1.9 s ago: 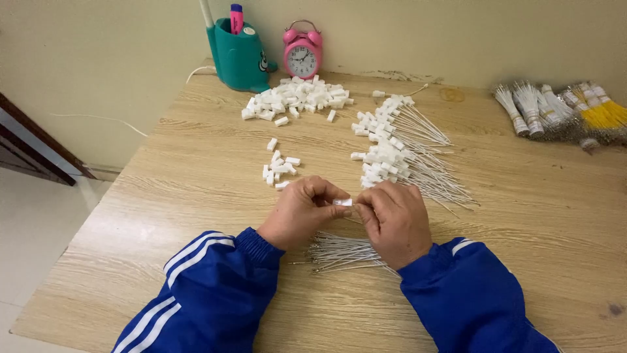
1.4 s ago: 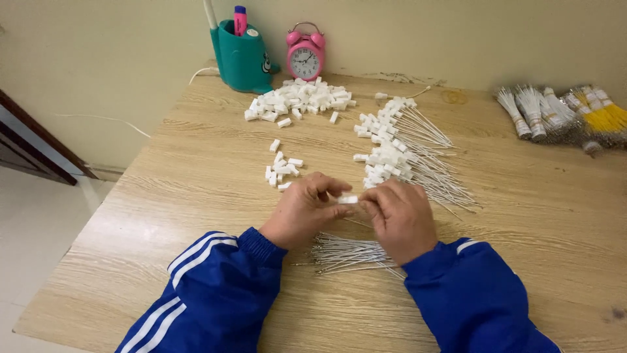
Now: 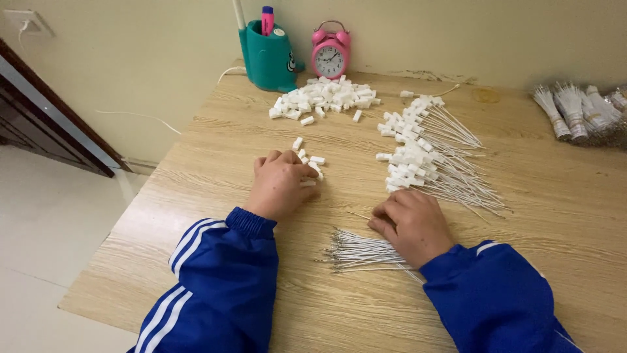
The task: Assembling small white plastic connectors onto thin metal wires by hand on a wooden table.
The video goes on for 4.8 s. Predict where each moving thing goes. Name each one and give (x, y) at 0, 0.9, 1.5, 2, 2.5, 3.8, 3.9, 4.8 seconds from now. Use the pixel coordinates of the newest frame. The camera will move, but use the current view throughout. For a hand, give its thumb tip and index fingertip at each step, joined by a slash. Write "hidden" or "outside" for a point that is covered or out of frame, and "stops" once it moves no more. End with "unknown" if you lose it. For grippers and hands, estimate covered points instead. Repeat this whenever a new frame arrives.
white plastic connector: hidden (315, 175) (345, 178) (348, 179) (352, 181) (362, 192) (362, 193) (365, 197)
thin white wire with metal tips: (364, 217) (375, 203) (383, 193) (386, 189) (384, 192) (384, 197) stops
left hand: (315, 193)/(314, 179) (319, 179)/(314, 170) (341, 174)/(347, 167) (342, 170)/(341, 168) (352, 183)/(351, 173) (362, 197)/(365, 187) stops
right hand: (373, 220)/(378, 215) (376, 217)/(384, 216) (388, 195)/(391, 194) (395, 191)/(397, 193) (390, 193)/(391, 191) (389, 195)/(388, 197) (390, 196)/(389, 197) (385, 199)/(385, 199)

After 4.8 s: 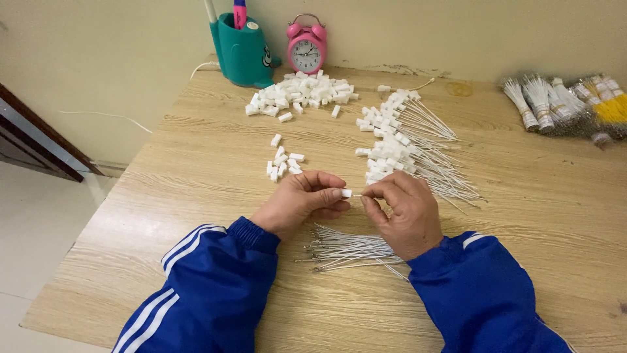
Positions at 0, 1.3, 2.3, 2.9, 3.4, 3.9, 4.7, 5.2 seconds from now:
white plastic connector: (345, 193) (348, 195) (375, 175) (378, 167) hidden hidden hidden hidden
thin white wire with metal tips: (362, 196) (359, 197) (398, 178) (413, 171) hidden hidden hidden hidden
thin white wire with metal tips: hidden hidden hidden hidden hidden (338, 229) (363, 189) (360, 193)
left hand: (342, 195)/(344, 187) (346, 196)/(344, 189) (298, 154)/(298, 146) (294, 177)/(302, 167) (299, 176)/(301, 168) (330, 179)/(338, 164) (333, 178)/(341, 172) (343, 186)/(348, 186)
right hand: (365, 195)/(364, 194) (362, 196)/(363, 196) (391, 176)/(391, 175) (408, 176)/(411, 169) (350, 230)/(357, 225) (352, 229)/(356, 227) (371, 189)/(370, 191) (365, 194)/(366, 193)

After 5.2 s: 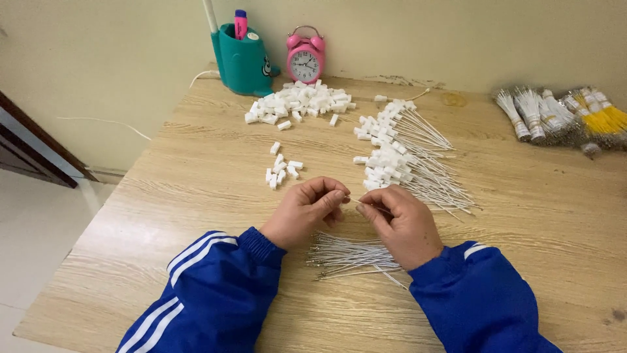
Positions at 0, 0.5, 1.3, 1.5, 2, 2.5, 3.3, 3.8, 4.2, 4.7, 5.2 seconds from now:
white plastic connector: hidden (336, 190) (341, 189) (340, 188) (343, 190) (345, 194) (349, 199) (350, 202) (357, 188) (387, 216) hidden
thin white wire with metal tips: (359, 201) (365, 198) (382, 206) (382, 206) (380, 205) (378, 206) (377, 209) (376, 211) (385, 195) (402, 212) (424, 210)
left hand: (342, 194)/(346, 193) (332, 185)/(338, 177) (335, 188)/(339, 178) (334, 187)/(337, 177) (337, 190)/(340, 181) (340, 195)/(344, 185) (344, 200)/(346, 191) (345, 204)/(346, 194) (330, 197)/(328, 176) (292, 181)/(291, 166) (299, 186)/(294, 168)
right hand: (363, 202)/(364, 200) (366, 197)/(368, 201) (371, 201)/(374, 205) (370, 201)/(374, 204) (369, 199)/(372, 203) (367, 202)/(368, 205) (368, 205)/(367, 206) (360, 207)/(363, 209) (372, 193)/(375, 192) (389, 189)/(394, 187) (342, 253)/(352, 239)

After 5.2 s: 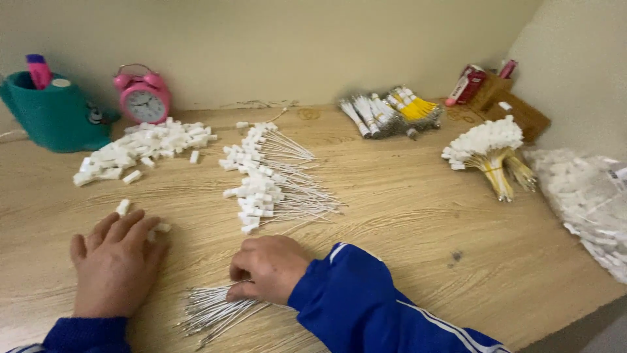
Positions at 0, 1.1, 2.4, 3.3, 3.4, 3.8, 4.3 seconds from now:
white plastic connector: hidden hidden hidden (204, 240) (204, 240) (187, 233) (201, 232)
left hand: (167, 241)/(156, 223) (195, 242)/(210, 229) (206, 245)/(212, 243) (210, 249)/(206, 223) (210, 249)/(208, 228) (190, 237)/(188, 225) (195, 240)/(193, 229)
right hand: (228, 300)/(238, 279) (241, 241)/(240, 236) (234, 237)/(235, 236) (233, 236)/(233, 235) stops

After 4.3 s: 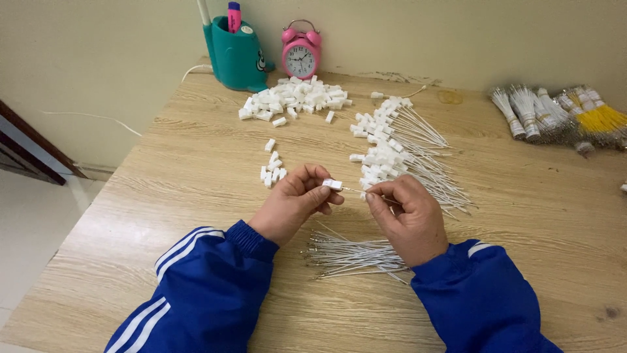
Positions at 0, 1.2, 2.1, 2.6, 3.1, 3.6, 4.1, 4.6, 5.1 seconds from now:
white plastic connector: (332, 184) (335, 192) (339, 197) (341, 201) (377, 173) (374, 186) hidden hidden hidden
thin white wire with metal tips: (365, 193) (362, 199) (362, 203) (365, 205) (403, 180) (405, 192) hidden hidden hidden
thin white wire with metal tips: hidden hidden hidden hidden hidden hidden (326, 228) (345, 210) (369, 187)
left hand: (327, 189)/(327, 179) (338, 197)/(334, 185) (344, 204)/(346, 190) (346, 207)/(346, 194) (318, 176)/(318, 156) (281, 163)/(285, 158) (279, 168)/(280, 163) (291, 185)/(287, 172) (307, 188)/(298, 167)
right hand: (371, 194)/(371, 194) (363, 199)/(364, 197) (361, 204)/(362, 203) (359, 204)/(360, 205) (393, 179)/(396, 177) (392, 195)/(394, 188) (332, 232)/(338, 228) (347, 213)/(348, 210) (377, 191)/(373, 191)

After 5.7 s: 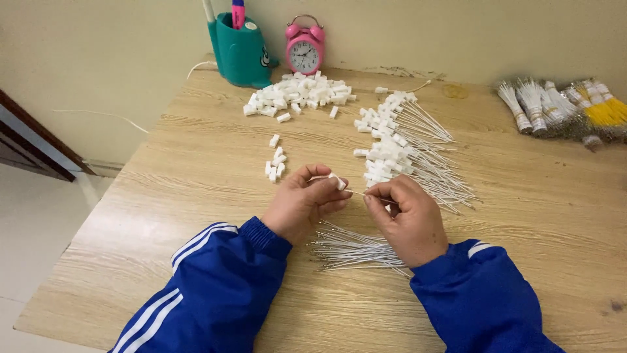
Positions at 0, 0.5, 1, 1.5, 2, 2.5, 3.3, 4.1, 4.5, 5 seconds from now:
white plastic connector: (337, 181) (345, 187) (345, 187) (347, 190) (346, 190) (345, 189) (349, 192) (357, 197) (386, 170) (387, 178)
thin white wire with metal tips: (366, 195) (367, 195) (369, 195) (368, 196) (369, 194) (373, 191) (371, 194) (367, 196) (411, 176) (413, 182)
left hand: (336, 180)/(329, 172) (341, 185)/(343, 177) (341, 185)/(342, 178) (344, 189)/(344, 183) (337, 184)/(342, 181) (336, 183)/(341, 180) (341, 186)/(345, 184) (350, 194)/(350, 190) (297, 164)/(294, 151) (283, 175)/(280, 167)
right hand: (367, 196)/(371, 196) (370, 195)/(372, 195) (373, 193)/(373, 195) (372, 195)/(373, 198) (368, 194)/(370, 194) (377, 189)/(378, 190) (374, 192)/(375, 194) (366, 197)/(367, 198) (404, 176)/(406, 173) (401, 181)/(402, 174)

